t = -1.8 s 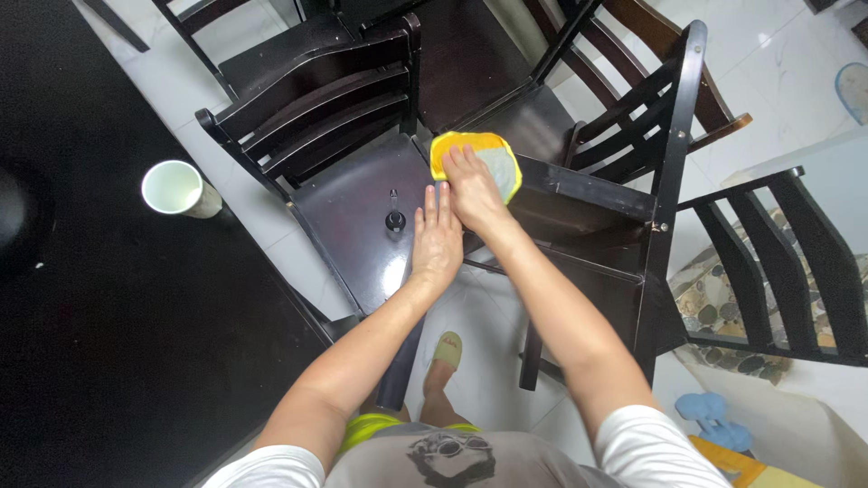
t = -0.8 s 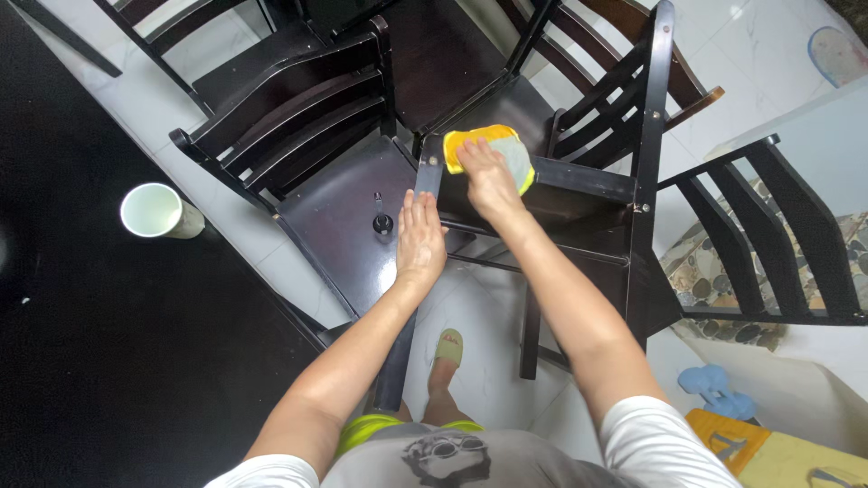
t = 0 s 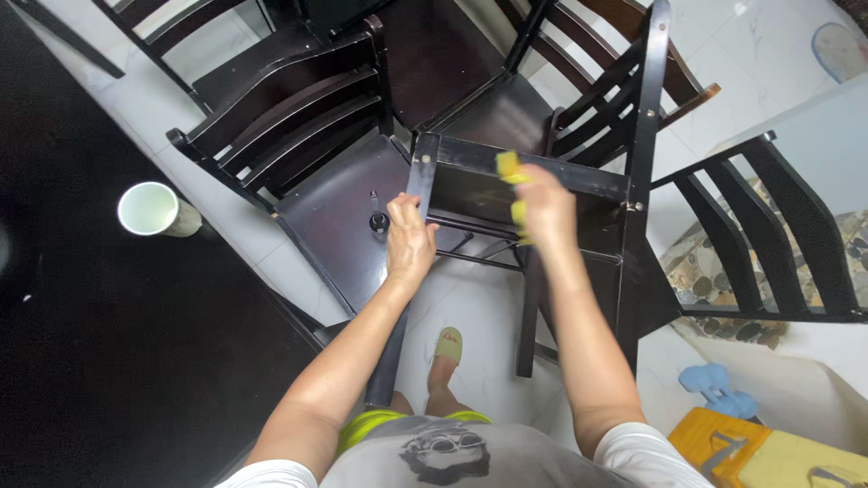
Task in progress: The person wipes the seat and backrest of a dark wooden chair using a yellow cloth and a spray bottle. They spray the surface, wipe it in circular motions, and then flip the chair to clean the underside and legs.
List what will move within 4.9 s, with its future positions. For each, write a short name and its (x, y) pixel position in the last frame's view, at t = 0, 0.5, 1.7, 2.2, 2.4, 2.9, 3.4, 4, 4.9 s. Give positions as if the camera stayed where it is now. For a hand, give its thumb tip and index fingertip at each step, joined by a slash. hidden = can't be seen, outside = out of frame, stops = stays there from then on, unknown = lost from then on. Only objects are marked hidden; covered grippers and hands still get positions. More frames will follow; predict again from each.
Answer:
yellow and grey cleaning cloth: (517, 192) (551, 182) (568, 185) (594, 191) (597, 184) (625, 201) (631, 183) (630, 176) (615, 240)
left hand: (434, 227)/(416, 199) (427, 226)/(434, 205) (425, 223)/(430, 202) (423, 222)/(430, 203) (423, 224)/(429, 204) (425, 226)/(432, 205) (447, 229)/(435, 210) (537, 247)/(526, 240) (536, 243)/(522, 236)
right hand: (526, 186)/(525, 173) (534, 200)/(524, 175) (548, 205)/(545, 176) (570, 204)/(575, 178) (571, 186)/(579, 169) (629, 213)/(629, 197) (611, 199)/(613, 177) (608, 193)/(623, 169) (614, 251)/(620, 230)

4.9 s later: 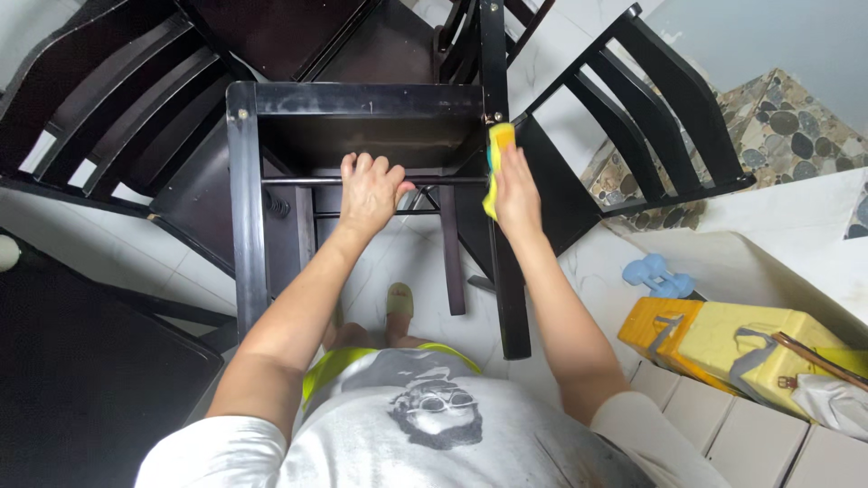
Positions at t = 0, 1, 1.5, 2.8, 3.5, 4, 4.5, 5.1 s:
yellow and grey cleaning cloth: (499, 163) (471, 155) (451, 168) (319, 195) (300, 184) (295, 154) (267, 156) (264, 148)
left hand: (413, 185)/(398, 181) (408, 182)/(394, 175) (406, 179)/(393, 168) (269, 212)/(224, 178) (278, 220)/(227, 173) (297, 218)/(224, 176) (291, 214)/(213, 174) (294, 217)/(221, 176)
right hand: (500, 175)/(503, 151) (456, 190)/(449, 171) (418, 188)/(410, 168) (277, 178)/(301, 187) (271, 150)/(277, 153) (258, 162)/(252, 134) (246, 180)/(251, 133) (246, 168)/(239, 143)

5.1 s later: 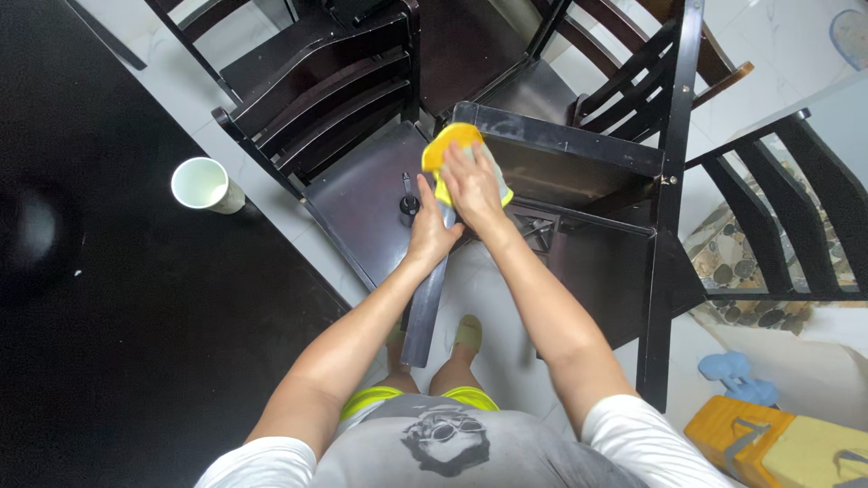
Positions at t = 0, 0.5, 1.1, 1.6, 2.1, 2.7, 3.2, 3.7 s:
yellow and grey cleaning cloth: (464, 163) (465, 175) (468, 179) (483, 130) (470, 169) (465, 201) (454, 219) (450, 246)
left hand: (461, 226)/(414, 177) (461, 225)/(414, 178) (461, 224)/(415, 176) (461, 226)/(417, 178) (454, 270)/(408, 214) (412, 242)/(443, 238) (412, 232)/(446, 224) (422, 231)/(449, 230)
right hand: (444, 175)/(445, 154) (448, 188)/(446, 168) (474, 182)/(471, 174) (460, 140)/(460, 126) (452, 196)/(447, 177) (448, 226)/(446, 208) (446, 250)/(445, 230) (446, 272)/(461, 248)

